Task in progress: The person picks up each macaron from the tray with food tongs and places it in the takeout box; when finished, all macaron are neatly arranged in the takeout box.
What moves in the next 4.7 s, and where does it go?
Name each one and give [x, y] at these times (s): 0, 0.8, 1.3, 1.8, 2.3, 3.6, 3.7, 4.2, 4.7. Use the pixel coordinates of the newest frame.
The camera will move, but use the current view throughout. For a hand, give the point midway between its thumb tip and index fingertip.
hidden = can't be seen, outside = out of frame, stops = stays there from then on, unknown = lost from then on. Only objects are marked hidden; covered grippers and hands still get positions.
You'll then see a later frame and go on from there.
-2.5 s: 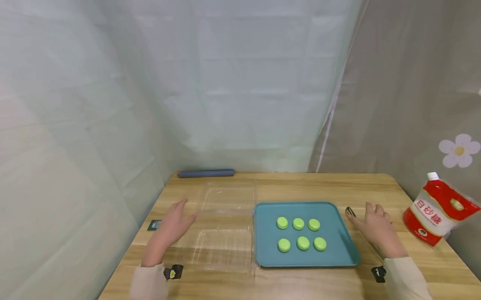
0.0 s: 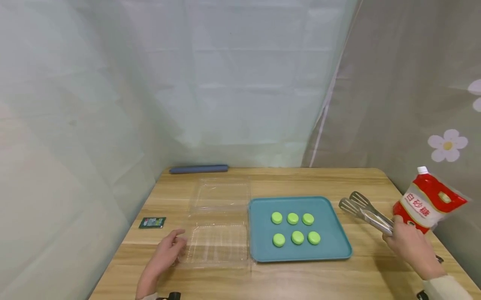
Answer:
metal food tongs: [391, 228] [364, 224] [356, 226] [349, 227] [351, 226] [326, 206] [324, 205] [306, 203] [285, 203]
green macaron: [308, 219] [308, 219] [308, 219] [308, 219] [310, 217] [286, 201] [284, 199] [267, 198] [247, 201]
right hand: [383, 233] [359, 231] [342, 235] [337, 235] [338, 234] [314, 215] [312, 215] [295, 213] [276, 214]

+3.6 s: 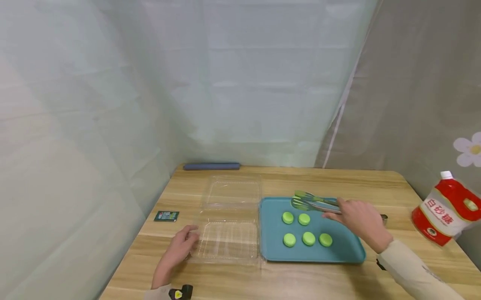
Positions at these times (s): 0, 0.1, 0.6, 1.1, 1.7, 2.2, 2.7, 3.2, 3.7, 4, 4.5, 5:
metal food tongs: [338, 208] [336, 207] [317, 203] [296, 203] [269, 205] [254, 209] [247, 215] [246, 217] [248, 216] [254, 215] [268, 211] [286, 208]
green macaron: [298, 201] [295, 199] [278, 197] [258, 199] [233, 204] [219, 212] [216, 222] [216, 225] stops
right hand: [326, 217] [324, 216] [306, 213] [286, 213] [260, 215] [246, 219] [239, 225] [237, 227] [241, 226] [246, 226] [258, 219] [275, 217]

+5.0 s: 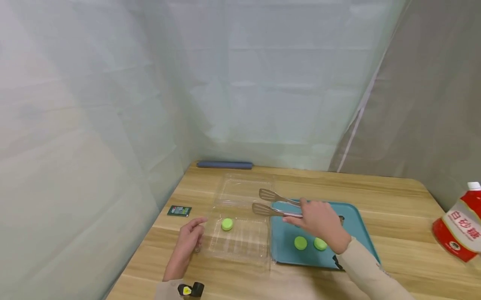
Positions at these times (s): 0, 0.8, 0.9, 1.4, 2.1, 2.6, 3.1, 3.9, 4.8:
metal food tongs: [298, 210] [330, 219] [334, 221] [352, 228] [358, 232] [358, 232] [360, 229] [353, 216] [324, 209]
green macaron: [316, 223] [316, 223] [316, 223] [316, 223] [316, 223] [316, 222] [318, 219] [309, 205] [282, 203]
right hand: [287, 218] [319, 228] [322, 229] [339, 237] [344, 241] [344, 240] [347, 238] [339, 226] [310, 220]

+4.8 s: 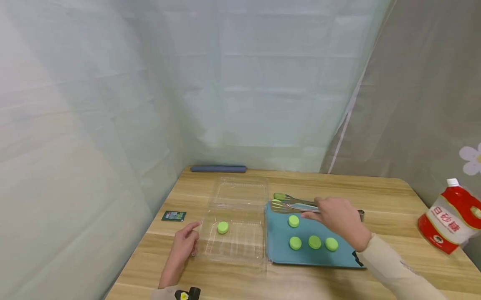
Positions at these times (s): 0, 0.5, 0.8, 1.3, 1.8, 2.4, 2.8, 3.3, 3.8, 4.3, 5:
metal food tongs: [317, 208] [292, 207] [284, 209] [275, 215] [271, 220] [269, 221] [270, 221] [274, 220] [285, 221] [302, 221] [319, 222]
green macaron: [277, 203] [254, 206] [246, 209] [240, 217] [239, 225] stops
right hand: [305, 219] [282, 218] [274, 219] [266, 226] [263, 230] [260, 231] [261, 232] [264, 231] [275, 232] [289, 231] [306, 229]

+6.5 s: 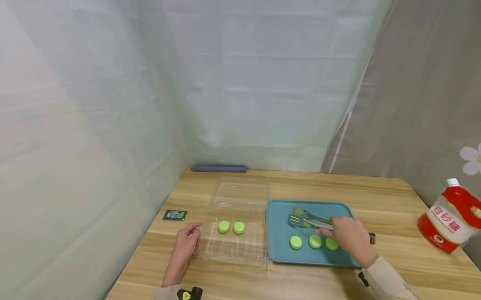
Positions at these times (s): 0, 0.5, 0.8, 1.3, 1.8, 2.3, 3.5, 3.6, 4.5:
metal food tongs: [331, 226] [332, 225] [332, 224] [328, 220] [321, 219] [309, 218] [283, 218] [282, 216] [279, 216]
green macaron: [295, 219] [295, 218] [294, 215] [288, 212] [280, 211] [269, 212] [252, 224] [252, 224] [254, 228]
right hand: [320, 235] [321, 234] [320, 233] [315, 230] [309, 230] [298, 229] [273, 229] [271, 228] [269, 227]

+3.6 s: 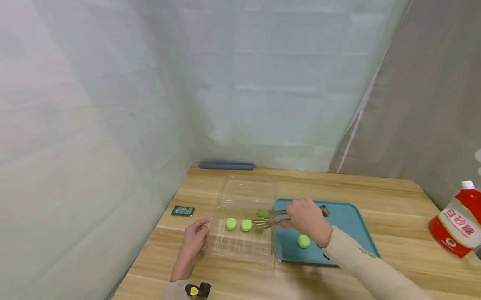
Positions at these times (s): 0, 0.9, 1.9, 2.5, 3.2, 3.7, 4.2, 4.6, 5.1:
metal food tongs: [290, 215] [288, 215] [311, 212] [327, 226] [345, 243] [349, 243] [347, 242] [347, 238] [345, 230]
green macaron: [304, 241] [304, 241] [304, 241] [304, 241] [304, 241] [304, 241] [303, 239] [303, 236] [299, 225]
right hand: [280, 226] [277, 226] [299, 224] [314, 236] [330, 250] [336, 252] [334, 251] [334, 248] [333, 240]

